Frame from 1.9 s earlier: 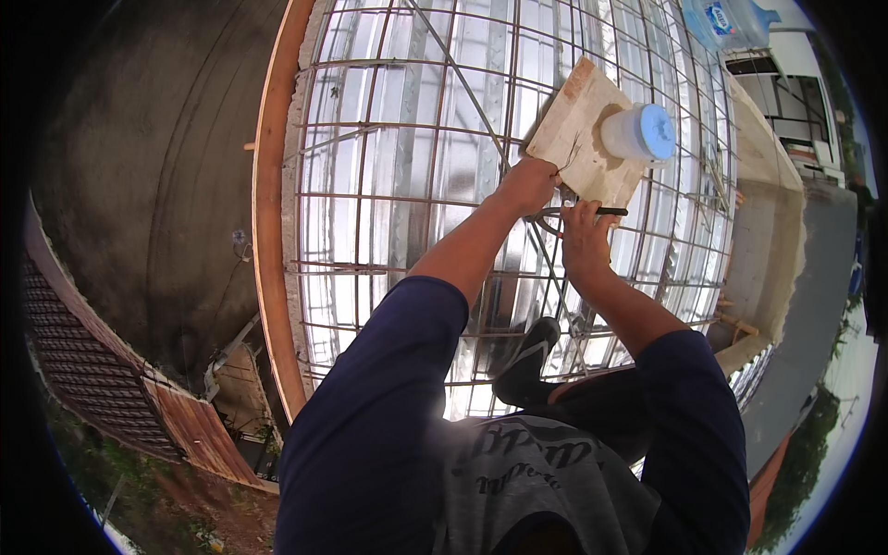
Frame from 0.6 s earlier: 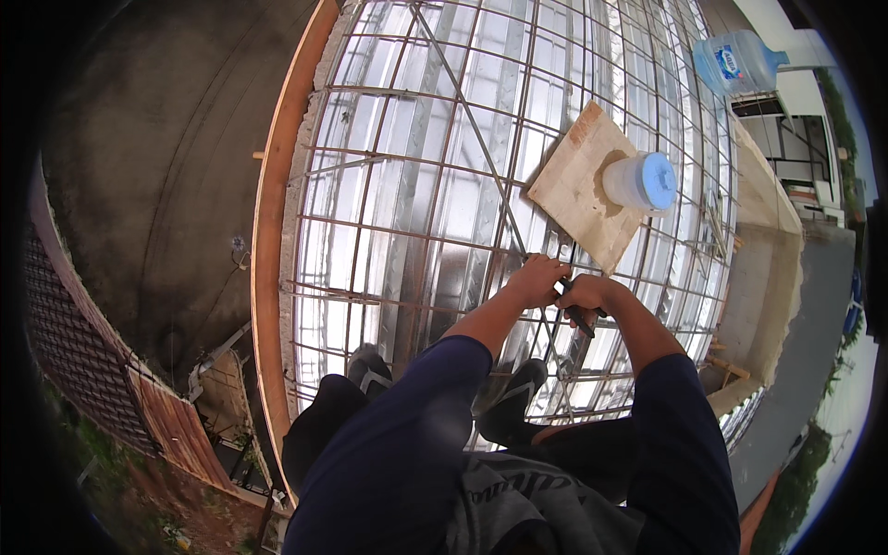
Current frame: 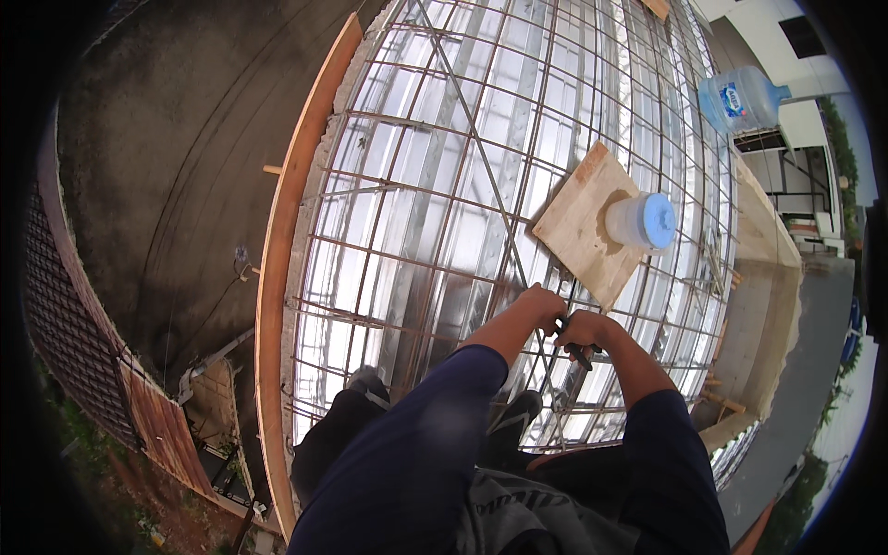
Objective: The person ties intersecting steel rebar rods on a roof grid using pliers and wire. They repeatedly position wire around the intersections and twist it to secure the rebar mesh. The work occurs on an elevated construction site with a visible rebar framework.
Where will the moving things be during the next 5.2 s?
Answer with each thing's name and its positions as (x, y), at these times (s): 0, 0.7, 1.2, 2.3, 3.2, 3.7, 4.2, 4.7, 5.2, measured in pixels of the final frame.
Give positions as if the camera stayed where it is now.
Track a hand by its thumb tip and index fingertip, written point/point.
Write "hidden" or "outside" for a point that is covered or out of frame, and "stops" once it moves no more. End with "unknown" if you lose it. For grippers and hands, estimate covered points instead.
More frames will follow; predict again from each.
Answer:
black pliers with orange bands: (566, 337) (569, 310) (576, 319) (580, 308) (580, 314) (572, 331) (548, 334) (556, 323) (576, 321)
left hand: (545, 335)/(557, 319) (557, 322)/(566, 306) (569, 316)/(566, 297) (577, 313)/(581, 299) (575, 318)/(580, 296) (566, 331)/(577, 316) (538, 312)/(535, 313) (500, 296)/(499, 293) (534, 313)/(529, 310)
right hand: (558, 345)/(569, 348) (580, 322)/(583, 305) (572, 329)/(575, 333) (596, 314)/(601, 302) (586, 330)/(597, 315) (576, 348)/(583, 334) (552, 362)/(555, 364) (569, 356)/(561, 342) (590, 353)/(581, 341)

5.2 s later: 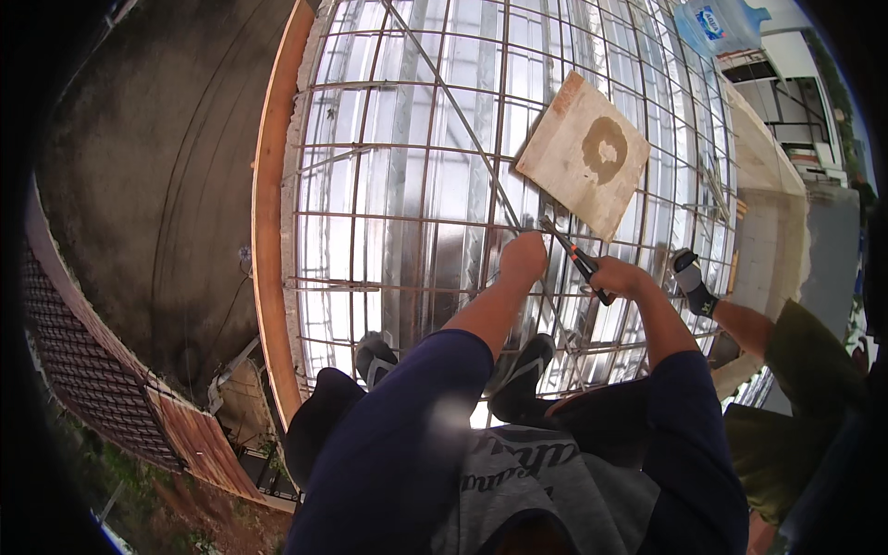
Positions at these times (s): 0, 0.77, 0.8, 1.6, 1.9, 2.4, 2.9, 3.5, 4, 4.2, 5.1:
black pliers with orange bands: (576, 255) (586, 244) (588, 244) (591, 239) (585, 232) (605, 241) (604, 237) (550, 234) (486, 218) stops
thin piece of tie wire: hidden hidden hidden hidden hidden hidden hidden (497, 146) (542, 150) (549, 119) (473, 121)
left hand: (532, 253)/(526, 251) (529, 260)/(526, 257) (525, 270)/(521, 267) (528, 269)/(522, 269) (552, 247)/(544, 249) (545, 271)/(545, 273) (504, 261)/(501, 262) (488, 163)/(489, 168) (529, 171)/(536, 181) (544, 157)/(551, 156) (409, 74)/(405, 103)
right hand: (595, 287)/(585, 275) (610, 275)/(593, 256) (611, 275)/(594, 255) (617, 272)/(596, 242) (613, 265)/(592, 237) (613, 265)/(593, 236) (628, 268)/(611, 238) (573, 268)/(562, 233) (544, 157)/(528, 171) (554, 126)/(541, 144) (526, 143)/(515, 136)

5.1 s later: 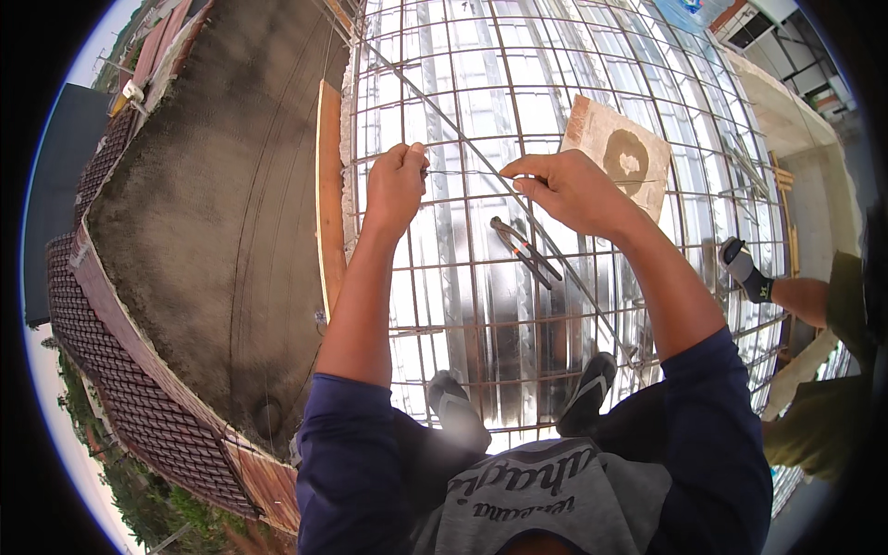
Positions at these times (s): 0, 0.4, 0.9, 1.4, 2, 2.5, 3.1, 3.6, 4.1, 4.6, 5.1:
thin piece of tie wire: (479, 172) (499, 180) (504, 168) (506, 158) (510, 146) (532, 116) (581, 228) (611, 253) (558, 210) (554, 198) (614, 370)
left hand: (420, 146)/(425, 169) (434, 168)/(436, 179) (445, 153)/(456, 157) (448, 146)/(458, 153) (457, 148)/(454, 147) (454, 151)/(450, 147) (508, 246)/(504, 223) (563, 251)/(561, 229) (529, 213)/(527, 216) (527, 199)/(522, 204) (585, 368)/(582, 372)
right hand: (521, 181)/(515, 176) (539, 180)/(531, 174) (541, 180)/(533, 186) (537, 175)/(536, 183) (544, 165)/(539, 177) (538, 151)/(534, 158) (599, 244)/(607, 237) (653, 267)/(652, 269) (588, 211)/(582, 205) (581, 200)/(574, 194) (655, 375)/(639, 364)

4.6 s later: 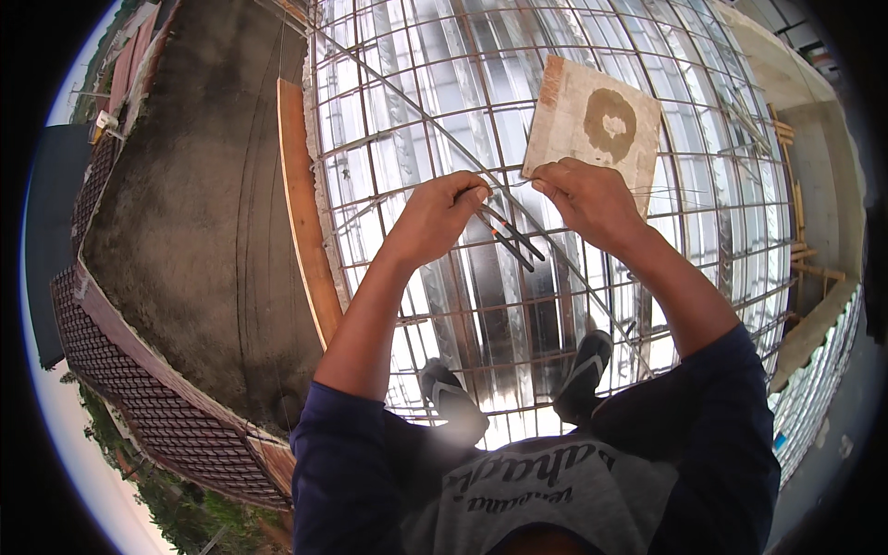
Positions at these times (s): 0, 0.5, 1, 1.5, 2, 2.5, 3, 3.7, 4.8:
thin piece of tie wire: (513, 185) (590, 375) outside hidden hidden (539, 46) (472, 96) (436, 137) (434, 132)
left hand: (482, 190)/(480, 194) (557, 374)/(557, 375) outside unknown
right hand: (545, 184)/(538, 178) (636, 382)/(618, 370) outside unknown

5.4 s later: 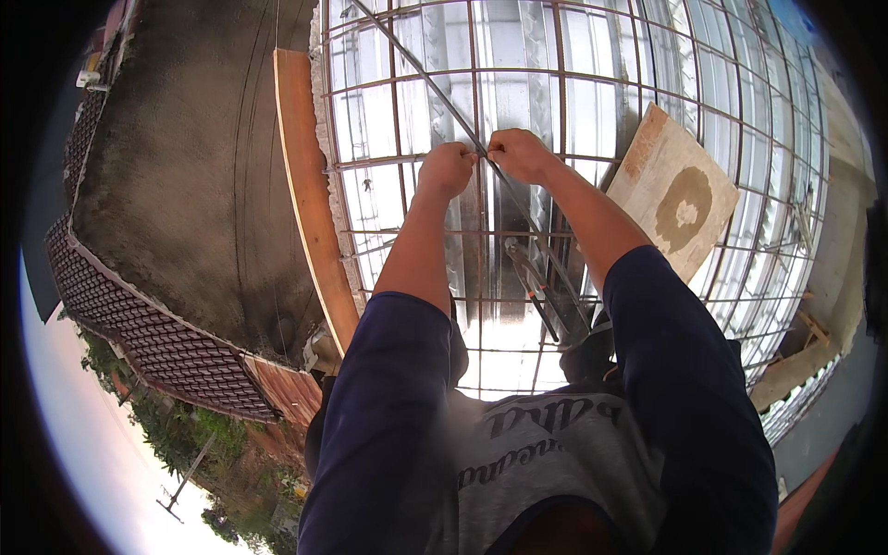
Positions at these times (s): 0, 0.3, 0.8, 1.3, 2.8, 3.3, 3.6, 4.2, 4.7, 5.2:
black pliers with orange bands: (534, 287) (534, 287) (520, 254) (538, 271) (626, 209) (636, 192) (643, 192) (626, 122) (532, 133) (532, 134)
thin piece of tie wire: (483, 154) (484, 158) (488, 143) (481, 121) (490, 114) (514, 153) (519, 153) (559, 165) hidden hidden
left hand: (474, 157)/(466, 160) (471, 150)/(462, 152) (483, 164)/(483, 163) (483, 118)/(479, 119) (497, 159)/(487, 148) (495, 154)/(498, 153) (501, 153)/(504, 149) (549, 166)/(555, 162) (582, 160)/(563, 148) (589, 160)/(561, 144)
right hand: (492, 156)/(493, 156) (488, 167)/(486, 164) (514, 297)/(523, 274) (539, 304)/(549, 279) (642, 249)/(634, 200) (653, 234)/(648, 185) (664, 231)/(652, 186) (652, 165)/(635, 109) (546, 158)/(519, 121) (540, 157)/(522, 122)

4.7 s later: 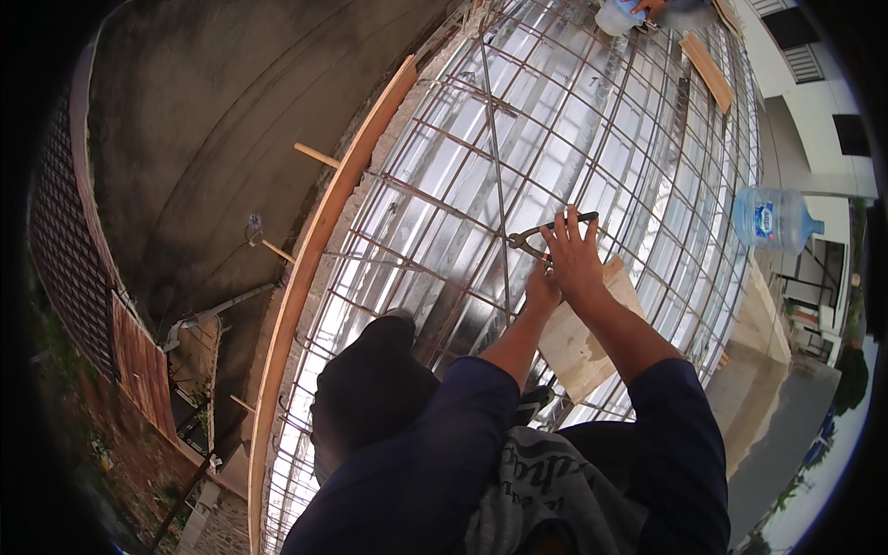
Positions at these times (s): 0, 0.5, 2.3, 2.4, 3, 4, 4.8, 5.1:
black pliers with orange bands: (548, 237) (545, 238) (538, 263) (538, 262) (551, 256) (546, 275) (550, 263) (539, 272)
left hand: (562, 270)/(549, 258) (564, 273)/(546, 256) (518, 270)/(513, 257) (518, 270)/(512, 255) (543, 253)/(543, 242) (540, 265)/(544, 253) (547, 267)/(544, 265) (545, 273)/(545, 257)
right hand: (552, 256)/(547, 226) (547, 254)/(547, 227) (545, 277)/(551, 278) (545, 277)/(551, 277) (554, 252)/(573, 240) (552, 293)/(555, 300) (560, 269)/(564, 277) (550, 284)/(555, 289)

